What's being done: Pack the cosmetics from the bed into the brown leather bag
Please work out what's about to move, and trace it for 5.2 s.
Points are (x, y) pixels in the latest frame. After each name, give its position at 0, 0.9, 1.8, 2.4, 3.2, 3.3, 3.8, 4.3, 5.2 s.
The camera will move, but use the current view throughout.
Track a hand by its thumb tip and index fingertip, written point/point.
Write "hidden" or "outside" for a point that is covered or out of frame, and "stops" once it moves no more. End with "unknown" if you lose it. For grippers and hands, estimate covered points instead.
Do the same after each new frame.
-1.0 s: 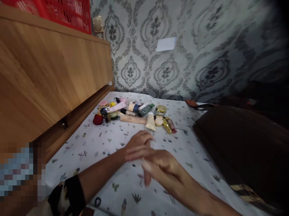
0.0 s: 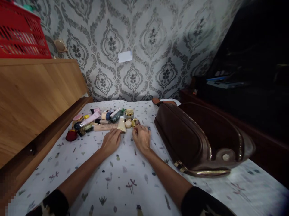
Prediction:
frosted jar with gold lid: (129, 113) (129, 113) (126, 106) (127, 121) (123, 137) (124, 138) (124, 141) stops
left hand: (119, 135)/(122, 134) (120, 122)/(119, 120) (127, 107)/(125, 102) (126, 126)/(128, 114) (118, 131)/(121, 127) (120, 134)/(122, 130) (120, 136)/(122, 135) (120, 132)/(120, 137) (120, 133)/(121, 138)
right hand: (135, 130)/(133, 129) (136, 129)/(134, 126) (128, 122)/(130, 116) (133, 117)/(131, 116) (125, 143)/(124, 129) (124, 144)/(124, 130) (125, 147)/(124, 135) (124, 144)/(125, 133) (123, 149)/(125, 134)

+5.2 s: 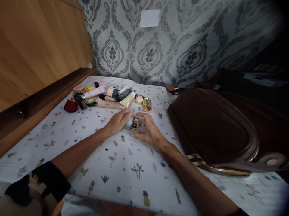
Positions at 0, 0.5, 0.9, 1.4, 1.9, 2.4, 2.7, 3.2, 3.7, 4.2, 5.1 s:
frosted jar with gold lid: (133, 123) (132, 123) (133, 121) (134, 122) (130, 122) (131, 121) (130, 120) (132, 117) (131, 117) (129, 119) (130, 121)
left hand: (132, 112)/(131, 119) (131, 112)/(131, 118) (131, 113)/(131, 116) (138, 132)/(136, 115) (131, 111)/(131, 118) (127, 110)/(130, 111) (128, 108)/(132, 115) (135, 121)/(132, 111) (135, 125)/(133, 111) (135, 129)/(134, 113) (137, 132)/(135, 114)
right hand: (131, 130)/(135, 115) (130, 130)/(134, 117) (132, 126)/(134, 116) (139, 117)/(136, 120) (132, 129)/(132, 114) (131, 126)/(132, 116) (131, 129)/(134, 113) (134, 124)/(136, 113) (134, 127)/(137, 112) stops

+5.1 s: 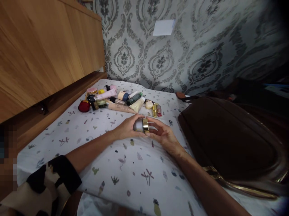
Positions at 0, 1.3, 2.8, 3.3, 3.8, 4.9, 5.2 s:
frosted jar with gold lid: (141, 125) (140, 130) (136, 129) (136, 132) (135, 134) hidden outside
left hand: (148, 137)/(146, 118) (139, 117)/(139, 123) (142, 135)/(147, 122) unknown

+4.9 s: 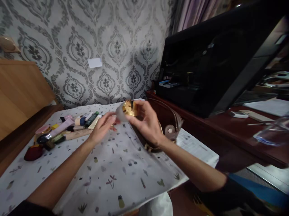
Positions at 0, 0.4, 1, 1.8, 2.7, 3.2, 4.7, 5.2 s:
frosted jar with gold lid: (126, 111) (162, 109) (168, 117) (140, 115) (145, 114) (145, 114) hidden hidden
left hand: (116, 117)/(119, 114) (131, 112)/(144, 104) (130, 116)/(136, 116) (133, 117)/(140, 116) (131, 116)/(137, 114) (132, 119)/(138, 112) (133, 122)/(138, 112) (122, 127)/(127, 115)
right hand: (125, 116)/(132, 105) (157, 105)/(163, 107) (159, 113)/(173, 116) (135, 113)/(138, 111) (161, 111)/(158, 102) (150, 112)/(146, 106) unknown

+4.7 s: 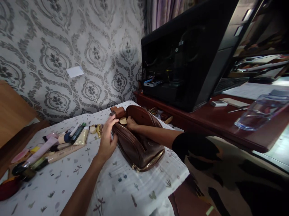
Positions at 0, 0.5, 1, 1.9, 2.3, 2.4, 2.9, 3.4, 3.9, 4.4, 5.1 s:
long pale pink tube: (42, 151) (42, 151) (42, 151) (42, 151) (42, 151) (42, 151) (42, 151) (39, 152) (33, 134) (34, 138) (32, 143)
left hand: (115, 132)/(119, 121) (106, 139)/(109, 125) (80, 150)/(85, 142) (57, 143)/(62, 140) unknown

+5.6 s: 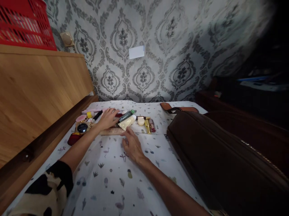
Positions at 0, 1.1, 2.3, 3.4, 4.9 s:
dark green bottle: (126, 116) (128, 112) (130, 111) (123, 118) (121, 115)
left hand: (119, 119)/(120, 112) (126, 112)/(127, 109) (130, 114)/(133, 108) (134, 113)/(133, 111) (138, 122)/(140, 115)
right hand: (124, 140)/(120, 135) (144, 130)/(144, 122) (149, 127)/(150, 121) (148, 128)/(147, 123) (147, 128)/(145, 124)

